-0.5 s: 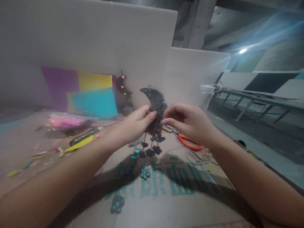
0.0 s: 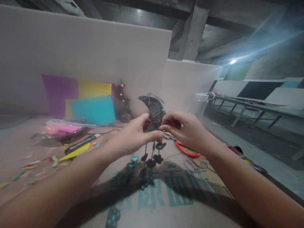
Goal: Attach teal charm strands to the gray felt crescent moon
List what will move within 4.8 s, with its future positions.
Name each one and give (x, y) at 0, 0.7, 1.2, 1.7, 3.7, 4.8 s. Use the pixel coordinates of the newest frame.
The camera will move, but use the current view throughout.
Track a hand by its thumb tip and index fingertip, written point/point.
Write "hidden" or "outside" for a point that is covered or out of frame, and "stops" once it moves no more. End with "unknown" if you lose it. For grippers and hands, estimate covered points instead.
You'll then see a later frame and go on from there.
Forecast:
gray crescent moon with dangling charms: (155, 112) (157, 116) (146, 113) (109, 162) stops
teal heart charm on a string: (161, 145) (159, 150) (160, 141) (154, 152) (147, 149) (147, 158)
red-handled scissors: (181, 145) (181, 145) (181, 145) (181, 145) (188, 134) (184, 123)
left hand: (164, 132)/(155, 128) (162, 138)/(160, 131) (151, 132)/(147, 126) (127, 133)/(127, 130) (149, 132)/(146, 136) (160, 140)/(155, 145)
right hand: (161, 127)/(164, 128) (166, 122)/(168, 126) (171, 118)/(171, 125) (165, 126)/(164, 132) (181, 132)/(180, 125) (173, 121)/(174, 117)

